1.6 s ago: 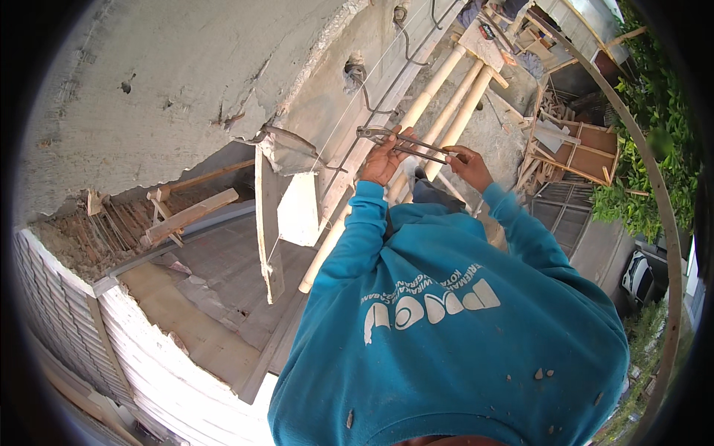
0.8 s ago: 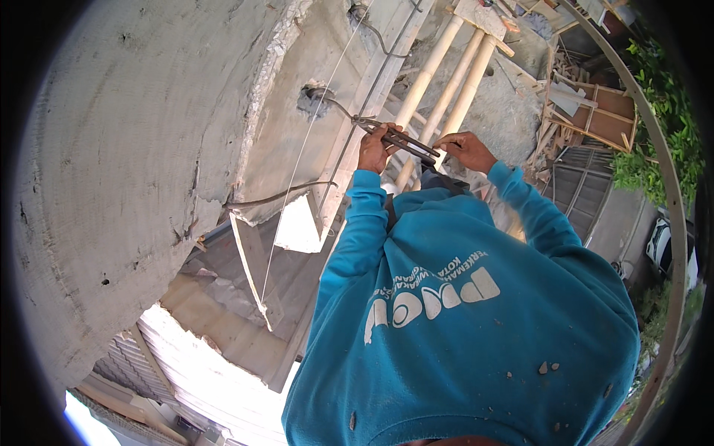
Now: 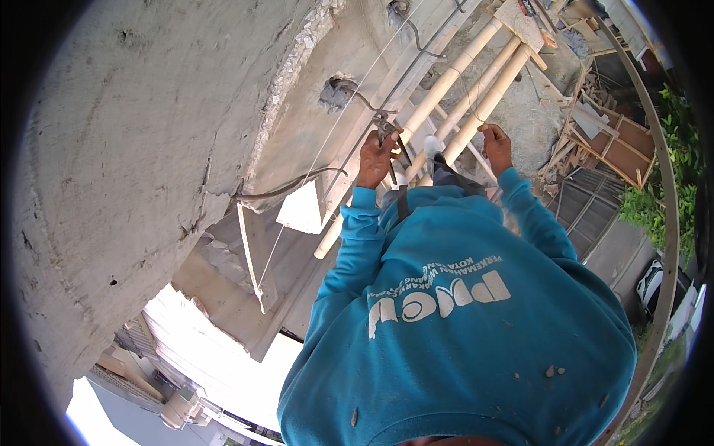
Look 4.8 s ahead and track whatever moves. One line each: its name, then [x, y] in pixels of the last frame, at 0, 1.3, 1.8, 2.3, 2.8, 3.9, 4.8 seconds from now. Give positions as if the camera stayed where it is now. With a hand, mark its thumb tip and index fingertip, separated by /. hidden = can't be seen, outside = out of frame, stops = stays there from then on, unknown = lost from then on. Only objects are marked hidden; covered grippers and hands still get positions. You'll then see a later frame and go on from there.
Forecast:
long-handled metal pincers: [389, 143] [342, 161] stops
thin tie wire: [471, 103] [463, 106] [434, 122] [432, 123] [430, 103] [410, 103] [401, 93]
left hand: [395, 133]/[396, 133] [347, 167]/[344, 159] [431, 128]/[424, 121] [433, 122]/[438, 133] [430, 119]/[409, 114] [398, 118]/[384, 118] [389, 113]/[384, 113]
right hand: [485, 128]/[478, 130] [476, 124]/[473, 127] [462, 138]/[459, 136] [466, 153]/[464, 133] [452, 127]/[447, 123] [435, 104]/[424, 98] [420, 91]/[414, 82]

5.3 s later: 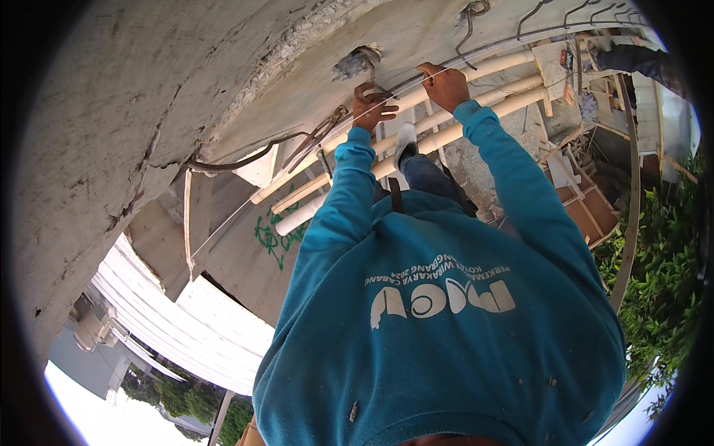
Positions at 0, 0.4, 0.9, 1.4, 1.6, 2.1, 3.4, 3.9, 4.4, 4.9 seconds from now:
thin tie wire: [408, 80] [399, 90] [392, 89] [388, 89] [391, 92] stops
left hand: [384, 99]/[371, 85] [388, 100]/[371, 86] [388, 103]/[371, 85] [377, 99]/[369, 92] [372, 98]/[366, 97] [373, 94]/[370, 95] [390, 103]/[386, 101] [391, 94]/[390, 96] [395, 102]/[395, 93] [390, 99]/[395, 90]
right hand: [426, 79]/[420, 69] [415, 91]/[410, 83] [406, 84]/[398, 81] [405, 89]/[395, 82] [404, 90]/[397, 84] [402, 104]/[403, 87] [400, 103]/[401, 94] stops

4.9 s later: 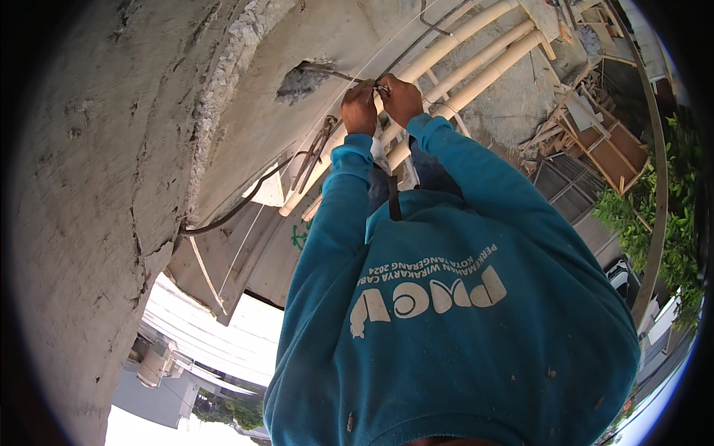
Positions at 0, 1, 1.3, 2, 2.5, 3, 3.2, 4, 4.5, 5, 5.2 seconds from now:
thin tie wire: [376, 87] [376, 86] [375, 84] [374, 81] [381, 70] [379, 80] stops
right hand: [381, 90]/[383, 86] [385, 88]/[386, 88] [380, 80]/[383, 77] [387, 75]/[378, 66] [392, 62]/[387, 58] [385, 70]/[385, 66] [387, 77]/[388, 70] [392, 69]/[392, 67] [381, 69]/[389, 62] [391, 83]/[392, 71] [391, 81]/[391, 71]

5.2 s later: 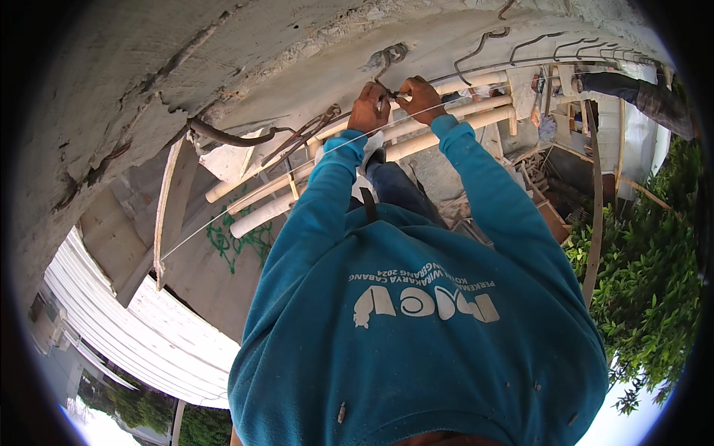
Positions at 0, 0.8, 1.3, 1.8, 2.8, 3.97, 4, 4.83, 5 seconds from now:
left hand: [387, 101]/[385, 93] [361, 96]/[356, 101] [374, 97]/[376, 105] [378, 110]/[377, 103] [395, 92]/[392, 87] [395, 100]/[398, 96] [395, 99]/[397, 95] [397, 108]/[398, 103] [395, 108]/[397, 103]
right hand: [398, 101]/[403, 92] [395, 100]/[401, 92] [396, 100]/[400, 93] [394, 101]/[399, 94] [392, 100]/[397, 95] [416, 91]/[411, 80] [420, 88]/[415, 79] [415, 91]/[419, 97] [409, 89]/[414, 91]

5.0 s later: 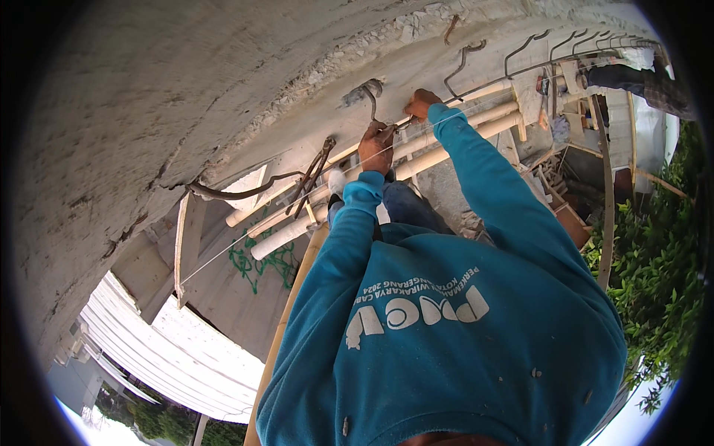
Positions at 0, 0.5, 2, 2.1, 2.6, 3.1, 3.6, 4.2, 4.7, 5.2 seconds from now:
long-handled metal pincers: [314, 173] [314, 173] [314, 173] [314, 173] [314, 173] [314, 173] [314, 173] [309, 161] [329, 152] [376, 173]
thin tie wire: [402, 122] [398, 124] [382, 157] [384, 161] [408, 134] [420, 138] [392, 116] [435, 125] [430, 114] [427, 110]
left hand: [393, 133]/[394, 127] [388, 122]/[387, 119] [387, 119]/[389, 114] [388, 119]/[387, 116] stops
right hand: [407, 110]/[413, 112] [416, 126]/[421, 108] [395, 184]/[385, 172] [393, 189]/[386, 182] [400, 120]/[389, 113] [405, 121]/[406, 114] [396, 123]/[401, 112] [329, 163]/[325, 151] [312, 154]/[324, 150] [387, 182]/[362, 153]

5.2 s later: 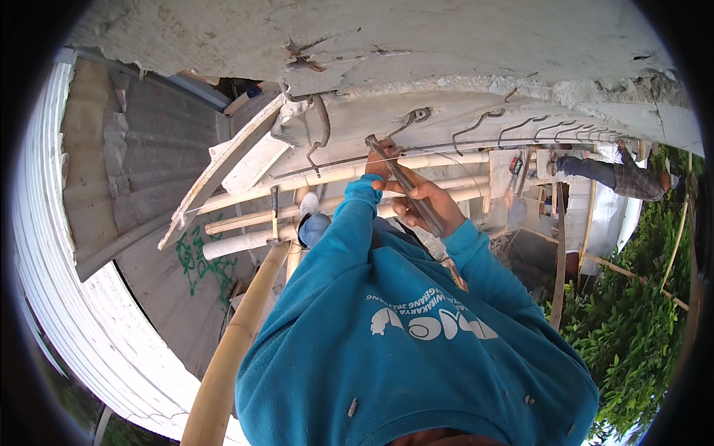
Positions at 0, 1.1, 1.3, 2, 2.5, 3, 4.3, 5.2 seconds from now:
long-handled metal pincers: [404, 182] [443, 151] [440, 152] [439, 146] [442, 151] [437, 155] [436, 154] [447, 157]
thin tie wire: [430, 156] [404, 154] [405, 153] [403, 152] [403, 151] [403, 151] [403, 149] [409, 149]
right hand: [412, 191]/[390, 165] [462, 159]/[446, 139] [456, 158]/[442, 137] [452, 154]/[438, 131] [451, 155]/[453, 146] [450, 170]/[445, 147] [454, 168]/[452, 147] [454, 151]/[455, 154]

